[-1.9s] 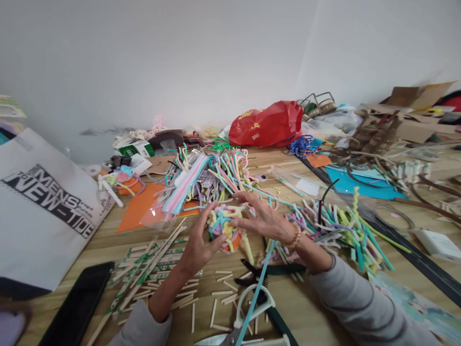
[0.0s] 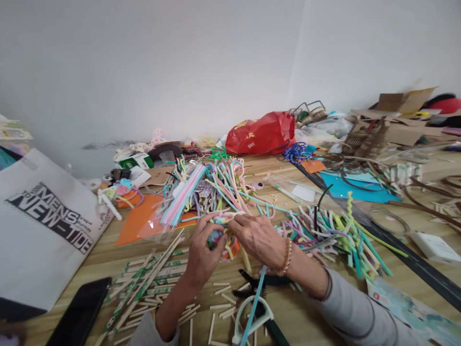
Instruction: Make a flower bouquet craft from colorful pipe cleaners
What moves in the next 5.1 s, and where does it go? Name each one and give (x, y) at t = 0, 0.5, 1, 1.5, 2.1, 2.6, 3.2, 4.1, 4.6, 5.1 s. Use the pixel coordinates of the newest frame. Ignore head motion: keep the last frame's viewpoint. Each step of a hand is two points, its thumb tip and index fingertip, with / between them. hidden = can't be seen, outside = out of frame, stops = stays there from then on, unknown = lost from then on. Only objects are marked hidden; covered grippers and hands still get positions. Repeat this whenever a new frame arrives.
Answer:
multicolored pipe cleaner bouquet: (222, 238) (224, 237) (223, 236) (224, 232) (220, 233) (216, 235) (211, 238) stops
left hand: (224, 233)/(225, 234) (225, 233)/(225, 238) (223, 237)/(215, 220) (227, 246)/(217, 213) (224, 241)/(217, 216) (217, 240)/(207, 218) (181, 228)/(197, 224) (183, 227)/(199, 229) stops
right hand: (236, 232)/(234, 233) (234, 232)/(232, 234) (243, 224)/(247, 226) (238, 238)/(249, 237) (234, 241)/(239, 243) (243, 236)/(243, 237) (273, 211)/(274, 215) (269, 205)/(268, 208) (276, 192)/(274, 195) (275, 217)/(277, 222)

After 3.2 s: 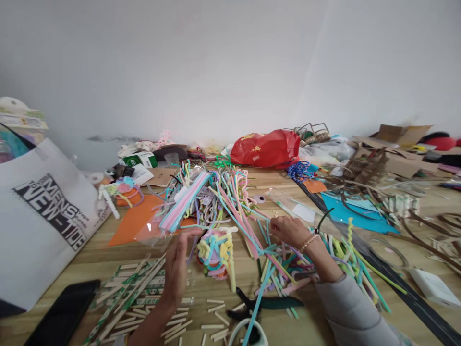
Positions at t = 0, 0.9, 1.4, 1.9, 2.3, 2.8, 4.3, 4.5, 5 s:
pink pipe cleaner: (283, 271) (283, 271) (283, 271) (283, 271) (280, 266) (265, 289) (247, 276) (244, 274) (246, 271)
left hand: (184, 236)/(199, 234) (186, 236)/(200, 239) (186, 237)/(199, 240) (185, 236)/(197, 240) (178, 243)/(193, 241) (223, 284)/(238, 270) (253, 276)/(249, 295) (252, 276)/(249, 290) (249, 276)/(256, 293)
right hand: (275, 229)/(275, 232) (271, 221)/(270, 224) (281, 210)/(278, 213) (277, 235)/(279, 241) (277, 243)/(277, 248) (268, 242)/(271, 252) (250, 242)/(256, 247) (250, 239)/(252, 242) (247, 235)/(249, 240)

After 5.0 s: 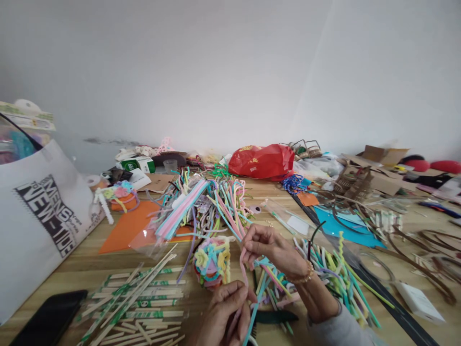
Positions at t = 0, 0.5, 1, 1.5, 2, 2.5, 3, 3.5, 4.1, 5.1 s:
pink pipe cleaner: (244, 281) (242, 276) (240, 294) (234, 289) (239, 293) (236, 314) (232, 332) (222, 336) (216, 328) (228, 338)
left hand: (248, 286)/(253, 304) (244, 285)/(252, 295) (242, 277)/(248, 287) (242, 286)/(240, 302) (240, 296)/(239, 314) (244, 295)/(248, 298) (243, 287)/(245, 300) (244, 292)/(241, 310) (243, 291)/(235, 310) (230, 296)/(234, 307)
right hand: (247, 244)/(247, 249) (246, 237)/(249, 243) (244, 253)/(247, 254) (245, 267)/(243, 277) (246, 286)/(252, 294) (255, 270)/(257, 279) (250, 272)/(254, 282) (263, 257)/(261, 265) (244, 289)/(241, 293) (236, 288)/(235, 284)

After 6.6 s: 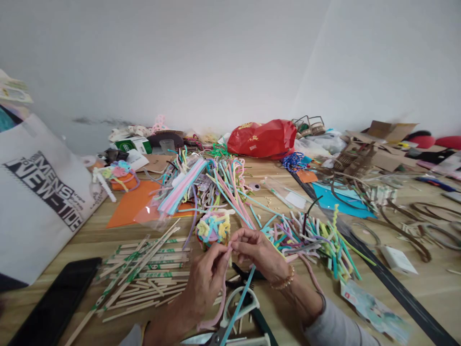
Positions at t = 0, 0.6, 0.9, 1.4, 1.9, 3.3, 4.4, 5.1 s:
pink pipe cleaner: (224, 286) (218, 296) (222, 296) (221, 307) (210, 294) (226, 250) (235, 220) (226, 236)
left hand: (229, 255)/(231, 261) (235, 259)/(235, 266) (239, 262)/(238, 270) (229, 261)/(232, 269) (237, 260)/(233, 267) (233, 254)/(229, 262) (223, 232)/(219, 239) (223, 243)/(228, 251)
right hand: (231, 245)/(230, 245) (237, 255)/(236, 257) (241, 256)/(238, 254) (233, 259)/(237, 261) (237, 256)/(238, 261) (227, 247)/(234, 255) (229, 230)/(227, 236) (229, 239)/(231, 248)

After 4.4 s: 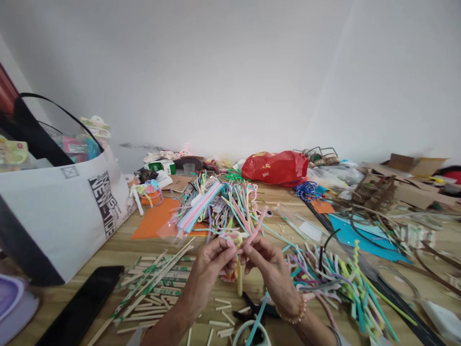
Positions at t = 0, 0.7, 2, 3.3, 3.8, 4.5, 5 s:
pink pipe cleaner: (250, 239) (240, 256) (239, 286) (239, 259) (239, 267) (241, 272) (240, 278)
left hand: (239, 249)/(235, 256) (237, 262)/(242, 271) (245, 267)/(241, 275) (240, 263)/(240, 271) (246, 264)/(241, 267) (248, 269)/(242, 277) (234, 249)/(235, 250)
right hand: (244, 248)/(241, 254) (243, 259)/(245, 270) (243, 268)/(242, 274) (243, 260)/(244, 267) (242, 260)/(243, 262) (245, 263)/(243, 266) (240, 257)/(239, 258)

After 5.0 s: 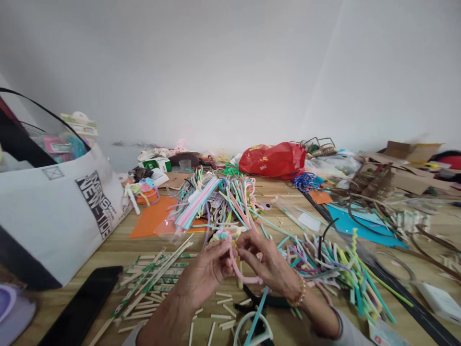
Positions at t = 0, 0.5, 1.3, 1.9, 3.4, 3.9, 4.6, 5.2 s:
pink pipe cleaner: (239, 273) (239, 250) (236, 252) (234, 250) (230, 271) (236, 253) (232, 254) (234, 249)
left hand: (232, 245)/(233, 245) (229, 241)/(228, 247) (233, 257)/(241, 257) (234, 250)/(233, 258) (237, 264)/(231, 263) (233, 258)/(238, 262) (238, 254)/(235, 262) (239, 252)/(236, 258)
right hand: (238, 252)/(237, 253) (238, 249)/(236, 249) (238, 252)/(238, 264) (237, 256)/(238, 264) (239, 260)/(238, 267) (238, 251)/(239, 263) (238, 258)/(242, 268) (237, 253)/(240, 263)

